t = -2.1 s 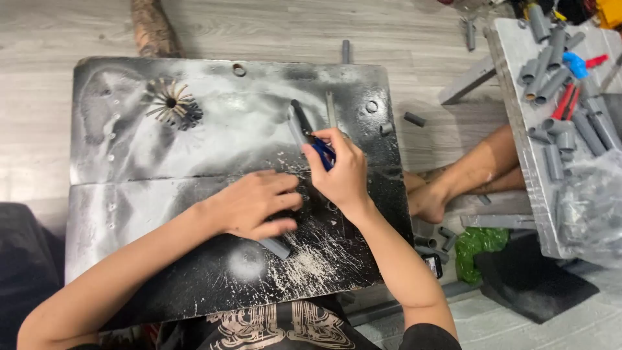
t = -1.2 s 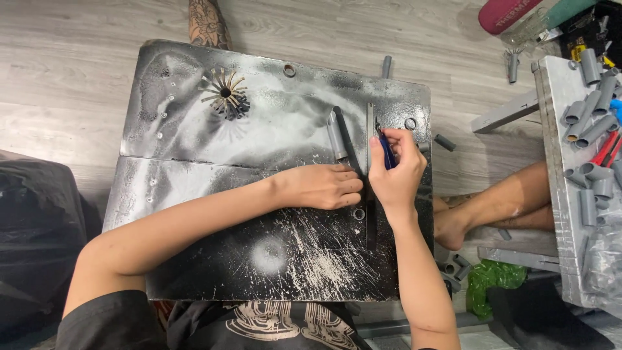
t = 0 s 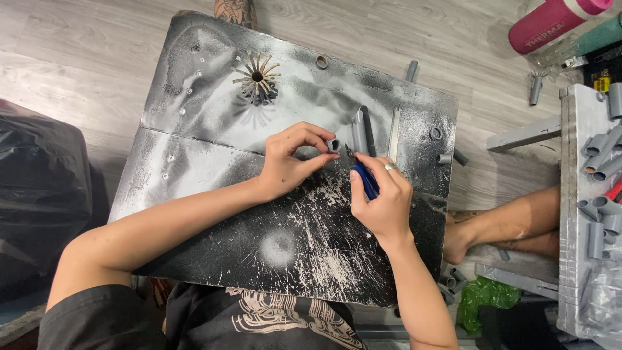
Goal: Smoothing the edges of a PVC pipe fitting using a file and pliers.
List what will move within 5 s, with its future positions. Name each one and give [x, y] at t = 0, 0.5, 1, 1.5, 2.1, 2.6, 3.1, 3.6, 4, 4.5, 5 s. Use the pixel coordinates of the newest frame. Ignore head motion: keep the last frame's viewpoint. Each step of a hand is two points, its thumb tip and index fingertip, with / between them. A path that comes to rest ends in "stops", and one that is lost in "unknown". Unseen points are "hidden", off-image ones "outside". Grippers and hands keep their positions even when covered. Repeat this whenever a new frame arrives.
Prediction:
blue-handled cutting pliers: [363, 175] [360, 175] [359, 176] [362, 176] [361, 173] [360, 171] [387, 163] [363, 166] [361, 168] [365, 168] [368, 165]
left hand: [336, 152]/[326, 147] [336, 153]/[324, 153] [335, 155]/[326, 158] [336, 154]/[327, 156] [337, 147]/[324, 150] [335, 144]/[322, 149] [316, 132]/[323, 130] [324, 138]/[329, 125] [331, 142]/[331, 127] [332, 143]/[329, 126] [335, 147]/[333, 125]
right hand: [353, 169]/[356, 157] [351, 170]/[352, 157] [350, 171]/[350, 161] [352, 171]/[355, 162] [353, 167]/[362, 157] [354, 165]/[362, 154] [379, 157]/[385, 146] [353, 163]/[360, 150] [351, 166]/[357, 152] [356, 163]/[360, 151] [359, 162]/[366, 149]

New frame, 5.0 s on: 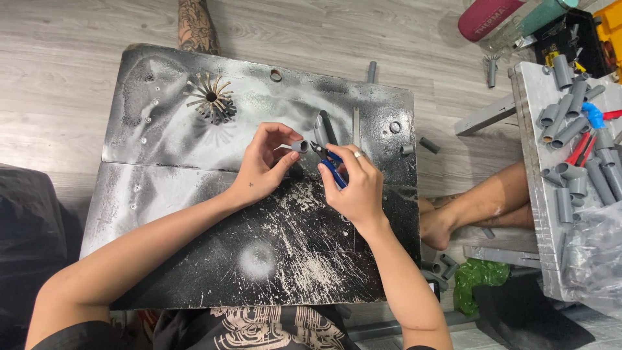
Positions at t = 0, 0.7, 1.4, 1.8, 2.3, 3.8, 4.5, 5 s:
left hand: [297, 151]/[291, 131] [300, 154]/[292, 135] [293, 149]/[287, 130] [296, 149]/[293, 118] [295, 154]/[295, 119] [293, 151]/[289, 116] [293, 150]/[292, 123] [296, 151]/[294, 127]

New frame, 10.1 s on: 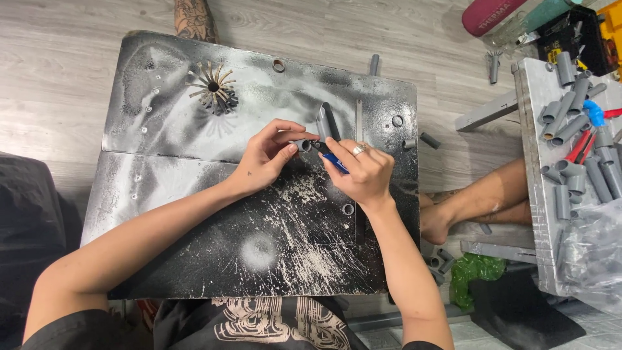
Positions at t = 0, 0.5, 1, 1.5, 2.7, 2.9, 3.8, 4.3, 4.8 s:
blue-handled cutting pliers: [332, 158] [334, 160] [330, 158] [331, 160] [327, 158] [326, 159] [398, 134] [383, 148] [346, 147]
straight grey PVC pipe piece: hidden hidden hidden hidden hidden hidden [343, 172] [343, 172] [342, 160]
left hand: [296, 143]/[304, 128] [294, 143]/[304, 129] [296, 141]/[300, 120] [295, 141]/[297, 119] [293, 138]/[293, 118] [292, 138]/[293, 117] [297, 136]/[301, 123] [296, 136]/[312, 133] [293, 140]/[317, 140]
right hand: [324, 155]/[327, 142] [323, 154]/[327, 142] [322, 154]/[328, 141] [322, 153]/[327, 142] [321, 154]/[325, 143] [320, 153]/[324, 142] [391, 137]/[399, 119] [370, 139]/[369, 132] [334, 158]/[341, 137]

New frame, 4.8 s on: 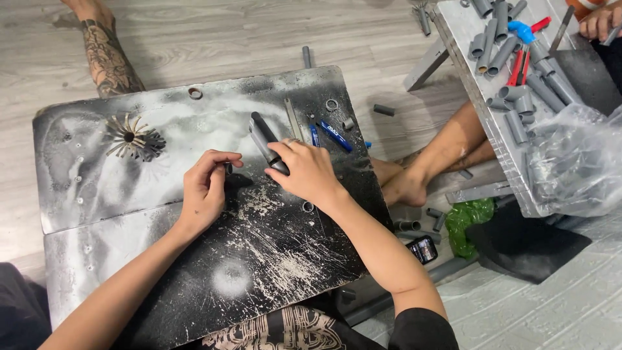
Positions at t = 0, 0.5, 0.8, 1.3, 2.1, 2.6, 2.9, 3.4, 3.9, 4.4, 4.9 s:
short grey PVC connector piece: [226, 168] [134, 194] hidden hidden hidden hidden hidden hidden hidden hidden hidden
straight grey PVC pipe piece: [279, 167] [239, 186] [209, 200] [162, 221] [214, 206] [211, 193] [215, 194] [214, 200] [209, 195] stops
grey PVC pipe with slanted tip: [262, 143] [262, 143] [262, 143] [173, 174] [270, 177] [269, 172] [268, 175] [270, 183] [262, 175] [262, 180] [259, 181]
left hand: [218, 166]/[241, 158] [148, 183]/[151, 169] [112, 211]/[106, 177] [178, 213]/[169, 198] [223, 206]/[201, 202] [218, 196]/[205, 185] [220, 197]/[208, 187] [219, 203]/[208, 194] [216, 197]/[204, 187] [215, 201]/[206, 190] [213, 203]/[205, 189]
right hand: [271, 168]/[271, 146] [197, 177]/[180, 154] [154, 215]/[134, 206] [160, 185]/[155, 192] [218, 189]/[223, 188] [225, 190]/[232, 182] [226, 194]/[228, 176] [228, 202]/[233, 184] [224, 196]/[229, 168] [231, 196]/[225, 187] [224, 200]/[220, 188]

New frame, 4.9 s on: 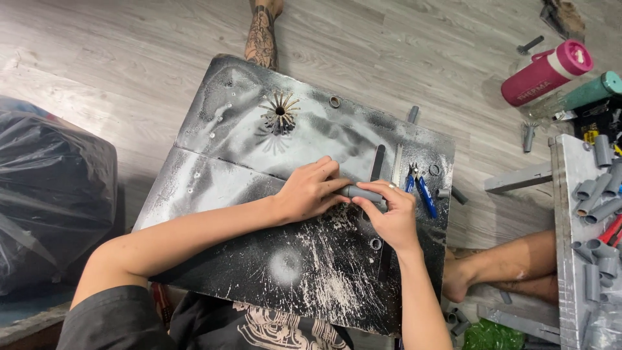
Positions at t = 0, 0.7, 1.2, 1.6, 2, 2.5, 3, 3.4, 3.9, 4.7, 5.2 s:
straight grey PVC pipe piece: [342, 190] [276, 39] [267, 52] [252, 48] [239, 47] [219, 36] [221, 36] [221, 82] [255, 123] [262, 140] [252, 123]
grey PVC pipe with slanted tip: [366, 193] [278, 84] [276, 89] [272, 88] [268, 86] [259, 71] [218, 86] [224, 125] [247, 162] [276, 175] [290, 142]
left hand: [351, 196]/[348, 181] [282, 67]/[276, 57] [284, 82]/[282, 69] [275, 82]/[276, 74] [258, 66]/[267, 60] [227, 38]/[246, 50] [225, 39]/[228, 64] [234, 90]/[220, 93] [230, 104]/[221, 111] [261, 129]/[252, 121] [252, 109]/[236, 113]
right hand: [354, 198]/[358, 186] [370, 188]/[380, 167] [371, 187]/[381, 169] [372, 186]/[380, 169] [372, 185]/[380, 170] [371, 186]/[379, 170] [372, 187]/[378, 171] [370, 186]/[377, 170] [369, 188]/[375, 172] [365, 184]/[368, 178] [372, 183]/[373, 182]

